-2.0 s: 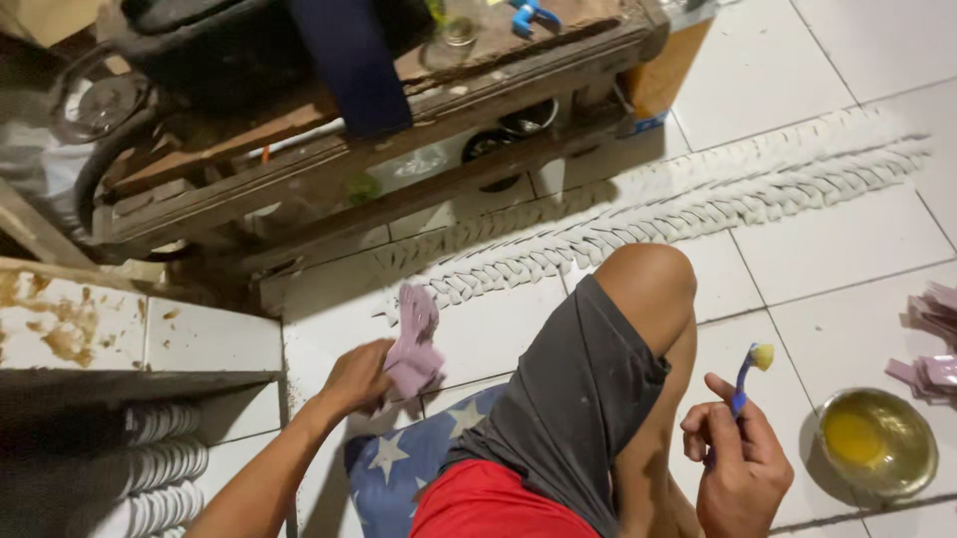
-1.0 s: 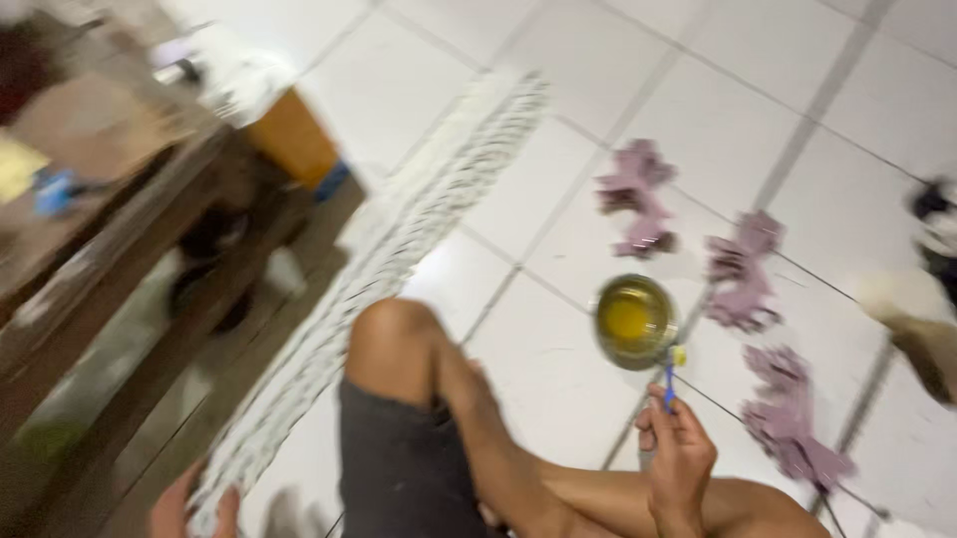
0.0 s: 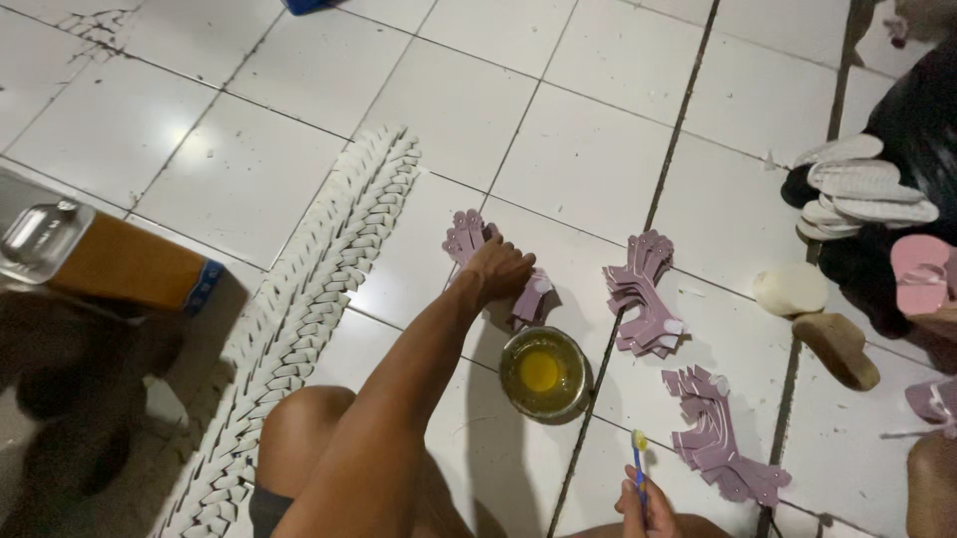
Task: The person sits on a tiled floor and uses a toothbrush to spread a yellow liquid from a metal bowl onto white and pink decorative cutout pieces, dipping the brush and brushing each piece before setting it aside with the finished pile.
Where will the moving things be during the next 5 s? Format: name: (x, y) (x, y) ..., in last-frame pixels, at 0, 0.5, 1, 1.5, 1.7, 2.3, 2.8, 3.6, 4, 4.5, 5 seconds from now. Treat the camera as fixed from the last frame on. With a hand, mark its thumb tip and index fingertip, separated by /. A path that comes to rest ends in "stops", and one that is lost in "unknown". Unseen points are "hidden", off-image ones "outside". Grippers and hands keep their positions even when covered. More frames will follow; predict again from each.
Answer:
blue toothbrush: (640, 469) (601, 462) (568, 505) (727, 480) (716, 487) (700, 485) (708, 483) (748, 527) (760, 516) (749, 471) (754, 476)
bundle of mauve cutout straps: (498, 269) (222, 406) outside hidden hidden hidden hidden hidden hidden hidden hidden
bundle of mauve, pink and white straps: (643, 294) (643, 294) (643, 294) (643, 294) (644, 286) (613, 253) (438, 292) (444, 290) (444, 290) (444, 290) (452, 289)
bundle of mauve cutout straps: (718, 441) (718, 441) (718, 441) (718, 441) (718, 441) (718, 441) (718, 441) (689, 426) (673, 412) (409, 380) (414, 384)
left hand: (521, 278)/(516, 270) (233, 424)/(212, 399) outside (516, 415)/(529, 387) (632, 332)/(671, 300) (618, 272)/(622, 253) (490, 295)/(465, 233) (668, 423)/(675, 405) (628, 427)/(631, 401) (394, 373)/(400, 362) (426, 314)/(430, 288)
right hand: (623, 470)/(629, 453) (401, 516)/(388, 490) (495, 501)/(488, 469) (706, 495)/(703, 477) (697, 502)/(701, 486) (681, 499)/(683, 486) (688, 495)/(690, 481) (724, 524)/(719, 506) (744, 510)/(733, 490) (725, 482)/(715, 471) (724, 488)/(712, 486)

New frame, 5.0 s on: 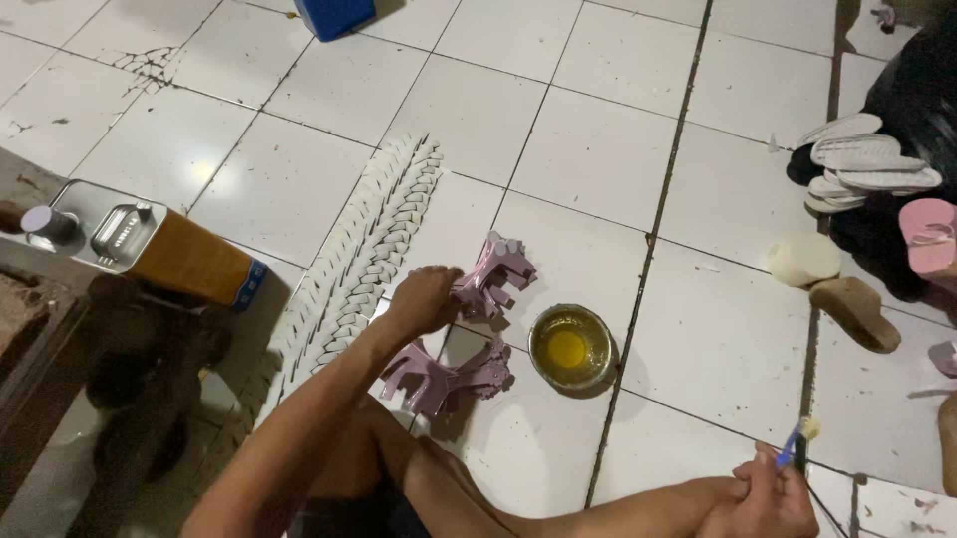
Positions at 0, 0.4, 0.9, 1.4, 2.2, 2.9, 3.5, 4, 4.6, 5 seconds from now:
blue toothbrush: (791, 447) (586, 457) (447, 375) (534, 261) (470, 465) (515, 464) (657, 396) (585, 493) (723, 473) (653, 474)
bundle of mauve, pink and white straps: (481, 281) (482, 292) (172, 270) (403, 333) outside outside outside stops
bundle of mauve cutout straps: (446, 377) (446, 377) (447, 380) (479, 275) stops
pink and white cutout strap: hidden hidden hidden hidden hidden hidden (335, 537) (473, 497) (475, 477) (477, 430)
pink and white cutout strap: hidden hidden hidden hidden hidden hidden hidden hidden (566, 502) (494, 464)
left hand: (457, 307)/(460, 283) (504, 286)/(489, 277) (197, 266)/(207, 252) (430, 353)/(435, 341) outside outside outside outside/(477, 523) (471, 425)/(528, 438) (475, 411)/(496, 403)
right hand: (762, 461)/(750, 461) (573, 468)/(563, 458) (433, 390)/(425, 381) (512, 283)/(499, 288) (450, 463)/(425, 454) (498, 462)/(479, 452) (631, 390)/(619, 384) (526, 493)/(523, 462) (606, 460)/(594, 457) (580, 475)/(579, 438)

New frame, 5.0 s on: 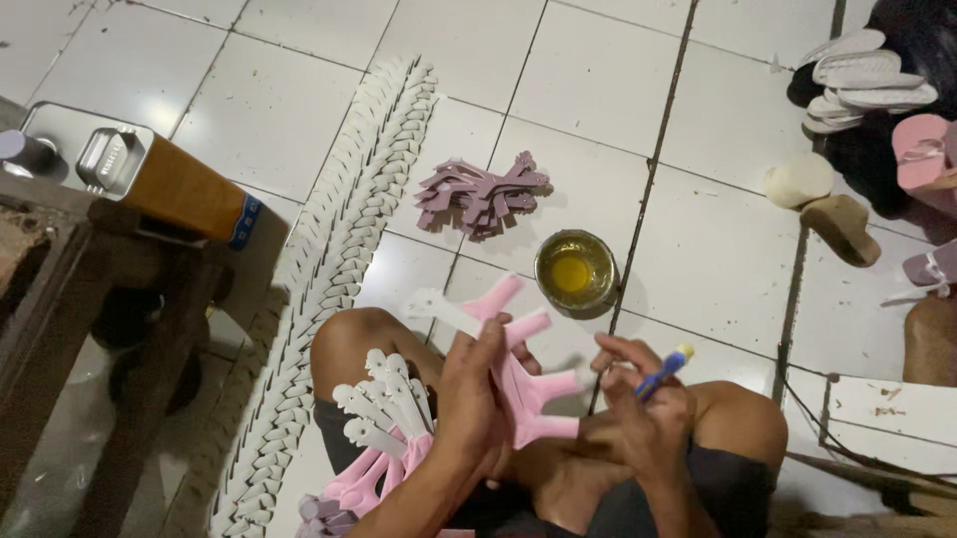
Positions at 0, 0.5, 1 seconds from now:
blue toothbrush: (661, 374) (645, 390) (638, 384)
pink and white cutout strap: (493, 344) (492, 316) (501, 324)
pink and white cutout strap: (511, 374) (519, 352) (519, 358)
left hand: (492, 326)/(509, 319) (485, 314)/(498, 283) (507, 333)/(515, 311)
right hand: (593, 379)/(590, 347) (579, 393)/(576, 386) (578, 388)/(577, 392)

